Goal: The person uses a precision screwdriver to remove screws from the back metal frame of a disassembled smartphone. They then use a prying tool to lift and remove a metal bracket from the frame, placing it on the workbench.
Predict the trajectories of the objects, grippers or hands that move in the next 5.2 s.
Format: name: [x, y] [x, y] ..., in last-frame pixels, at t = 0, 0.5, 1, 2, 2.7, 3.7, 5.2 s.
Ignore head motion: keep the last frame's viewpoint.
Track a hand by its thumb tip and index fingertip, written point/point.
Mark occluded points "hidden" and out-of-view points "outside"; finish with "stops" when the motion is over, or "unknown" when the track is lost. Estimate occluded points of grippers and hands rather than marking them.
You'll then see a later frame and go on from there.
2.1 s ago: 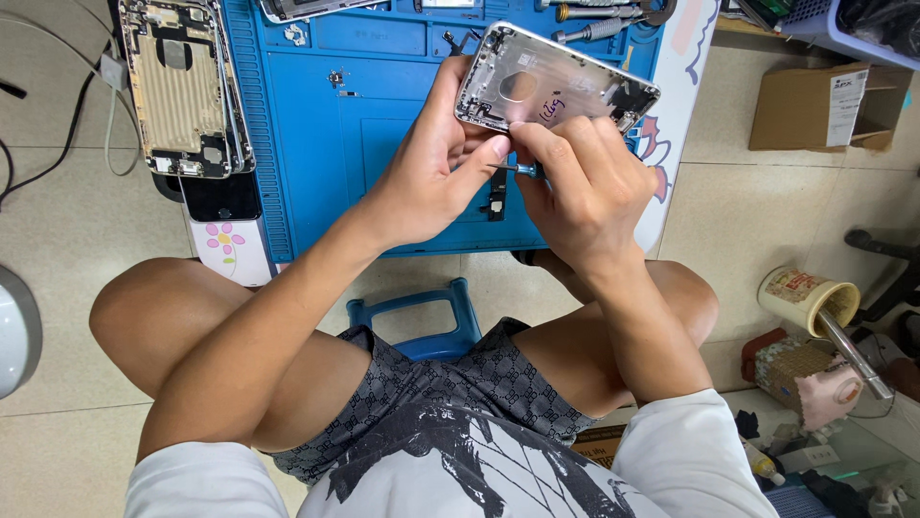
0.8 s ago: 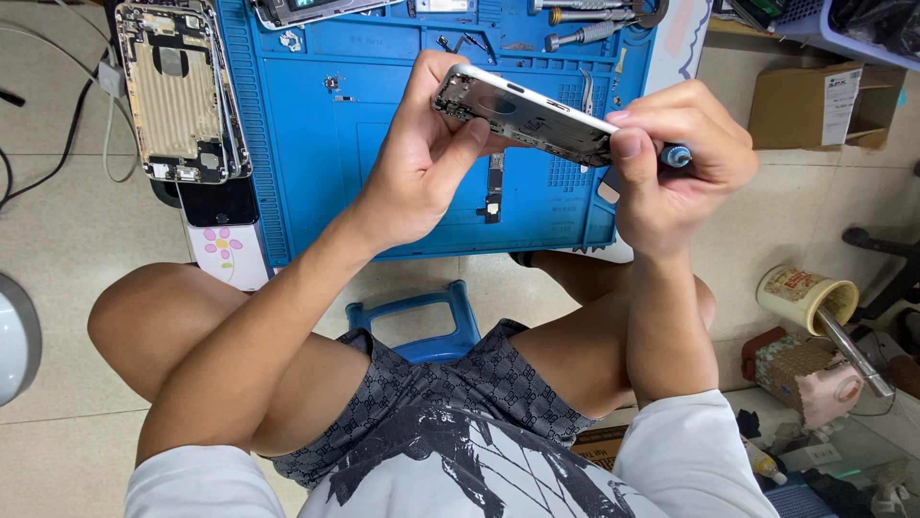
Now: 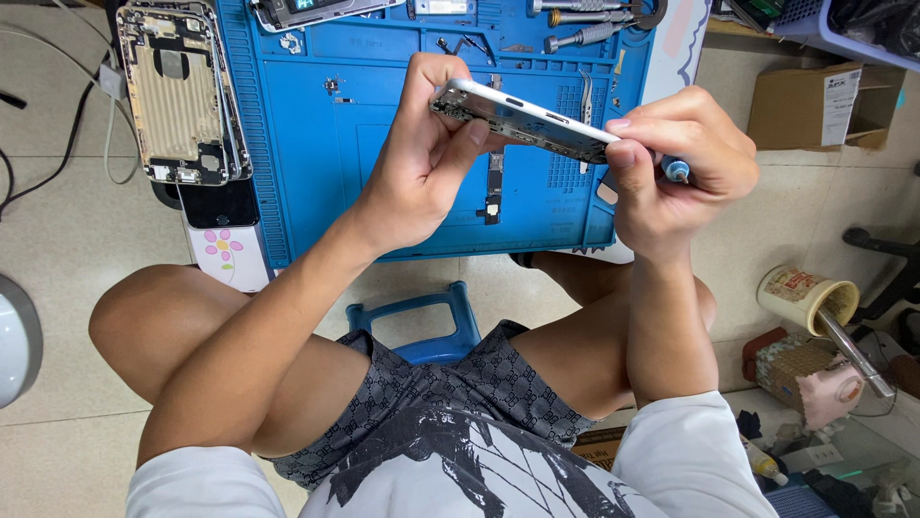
silver phone back frame: [523, 121] [529, 126] [514, 81] [463, 46] [479, 65] [487, 77] [525, 140]
blue precision screwdriver: [673, 168] [677, 168] [672, 80] [667, 87] [624, 77] [663, 47] [561, 167]
left hand: [488, 127]/[474, 102] [488, 137]/[471, 108] [466, 109]/[459, 67] [423, 76]/[381, 21] [436, 90]/[422, 54] [445, 100]/[431, 50] [492, 148]/[483, 86]
right hand: [623, 137]/[612, 133] [630, 139]/[615, 128] [673, 89]/[662, 59] [642, 85]/[648, 72] [589, 83]/[589, 85] [639, 38]/[631, 47] [541, 158]/[533, 158]

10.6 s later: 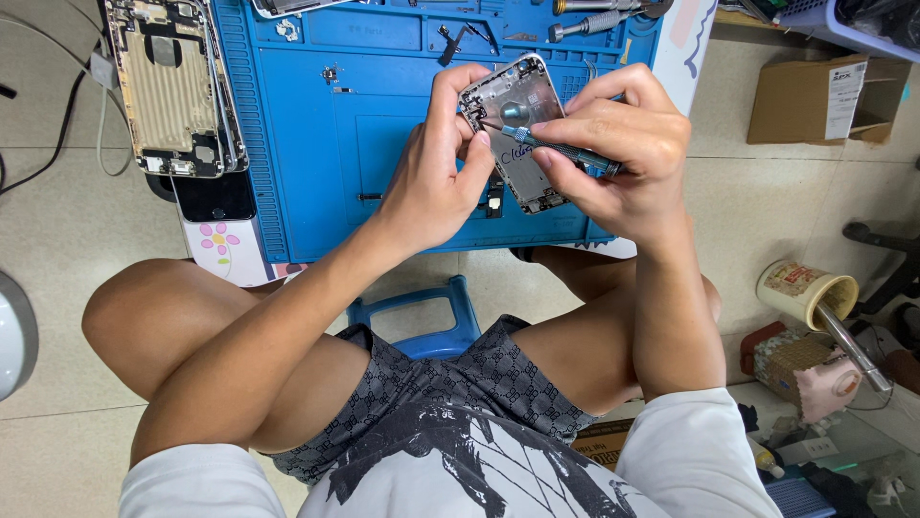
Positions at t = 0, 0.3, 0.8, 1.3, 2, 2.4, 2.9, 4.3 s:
silver phone back frame: [523, 131] [526, 138] [526, 142] [524, 147] stops
left hand: [488, 137]/[486, 78] [489, 140]/[492, 82] [490, 142]/[494, 85] [490, 143]/[497, 84] [494, 148]/[503, 94] stops
right hand: [534, 142]/[537, 134] [539, 145]/[541, 131] [540, 145]/[541, 134] [544, 144]/[553, 136] [546, 135]/[562, 130] [554, 136]/[569, 134] stops

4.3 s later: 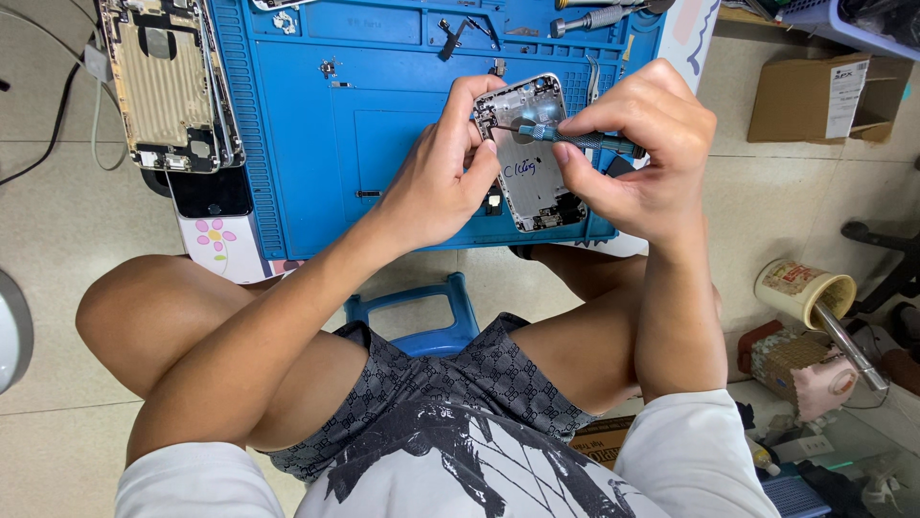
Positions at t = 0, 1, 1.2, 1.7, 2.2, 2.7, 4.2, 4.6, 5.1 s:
silver phone back frame: [529, 151] [523, 145] [526, 145] [532, 116] [544, 111] [581, 95] [581, 100] [581, 101] [573, 103]
blue precision screwdriver: [575, 138] [602, 131] [642, 99] [564, 118] [572, 102] [611, 87] [612, 99] [610, 102] [600, 107]
left hand: [496, 147]/[502, 89] [486, 133]/[496, 79] [486, 131]/[504, 71] [491, 117]/[490, 52] [500, 121]/[484, 40] [495, 108]/[510, 85] [506, 119]/[521, 109] [502, 114]/[515, 102] [502, 122]/[510, 107]
right hand: [555, 132]/[567, 135] [581, 131]/[597, 121] [643, 106]/[639, 85] [562, 122]/[554, 106] [573, 100]/[564, 87] [611, 83]/[605, 70] [611, 97]/[606, 80] [608, 99]/[607, 81] [597, 106]/[602, 87]

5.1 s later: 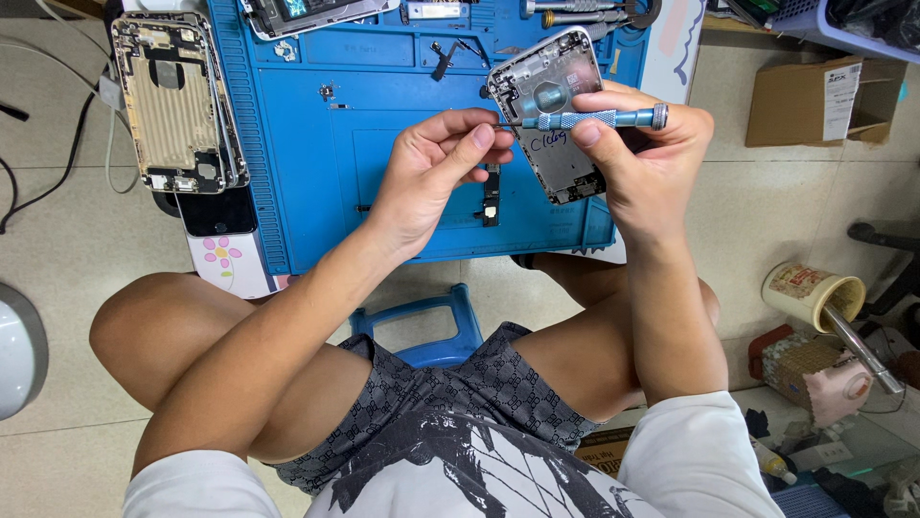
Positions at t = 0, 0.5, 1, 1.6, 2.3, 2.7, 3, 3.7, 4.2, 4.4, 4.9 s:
silver phone back frame: [556, 117] [554, 118] [558, 115] [556, 117] [554, 116] [554, 117] [555, 118] [551, 119] [552, 119] [556, 117] [536, 125]
blue precision screwdriver: [582, 119] [577, 122] [586, 118] [580, 120] [580, 120] [580, 122] [580, 122] [577, 125] [578, 122] [582, 120] [564, 127]
left hand: [489, 136]/[498, 121] [490, 140]/[499, 124] [488, 137]/[499, 121] [487, 139]/[499, 121] [489, 141]/[498, 122] [489, 140]/[500, 124] [493, 142]/[503, 128] [492, 142]/[494, 129] [493, 144]/[498, 126] [494, 145]/[500, 128] [513, 165]/[515, 134]
right hand: [579, 118]/[584, 101] [575, 119]/[580, 103] [582, 117]/[585, 99] [577, 118]/[581, 103] [578, 116]/[581, 101] [576, 117]/[581, 102] [576, 118]/[581, 103] [572, 122]/[579, 104] [574, 120]/[580, 102] [577, 119]/[582, 102] [556, 125]/[562, 109]

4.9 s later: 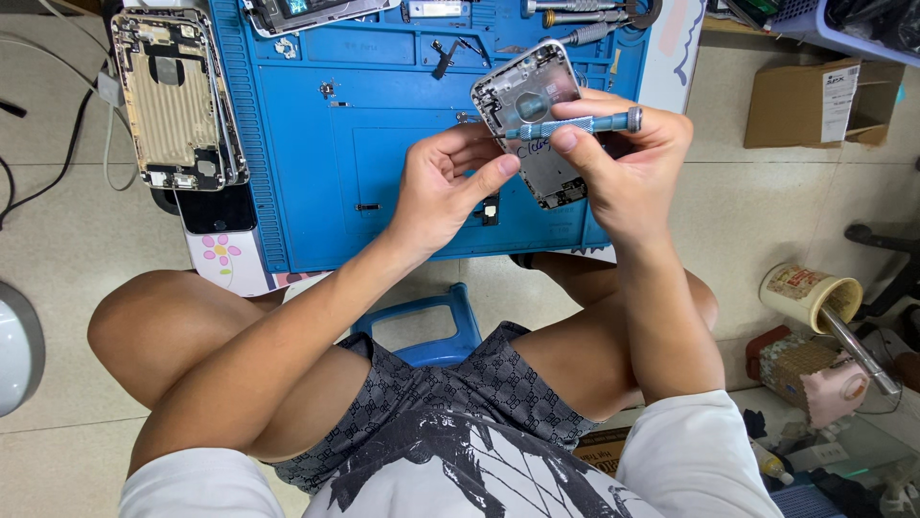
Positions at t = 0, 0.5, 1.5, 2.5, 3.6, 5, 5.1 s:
silver phone back frame: [538, 124] [529, 133] [512, 138] [518, 143] [519, 137] [520, 159] [523, 161]
blue precision screwdriver: [565, 127] [583, 119] [573, 106] [564, 113] [564, 111] [567, 135] [569, 135]
left hand: [514, 164]/[516, 133] [503, 154]/[504, 161] [484, 134]/[464, 72] [488, 136]/[473, 70] [486, 136]/[466, 65] [491, 159]/[477, 95] [493, 161]/[481, 97]
right hand: [557, 124]/[563, 108] [588, 119]/[575, 100] [586, 105]/[588, 101] [568, 109]/[571, 110] [567, 118]/[591, 109] [560, 125]/[590, 146] [565, 123]/[593, 146]

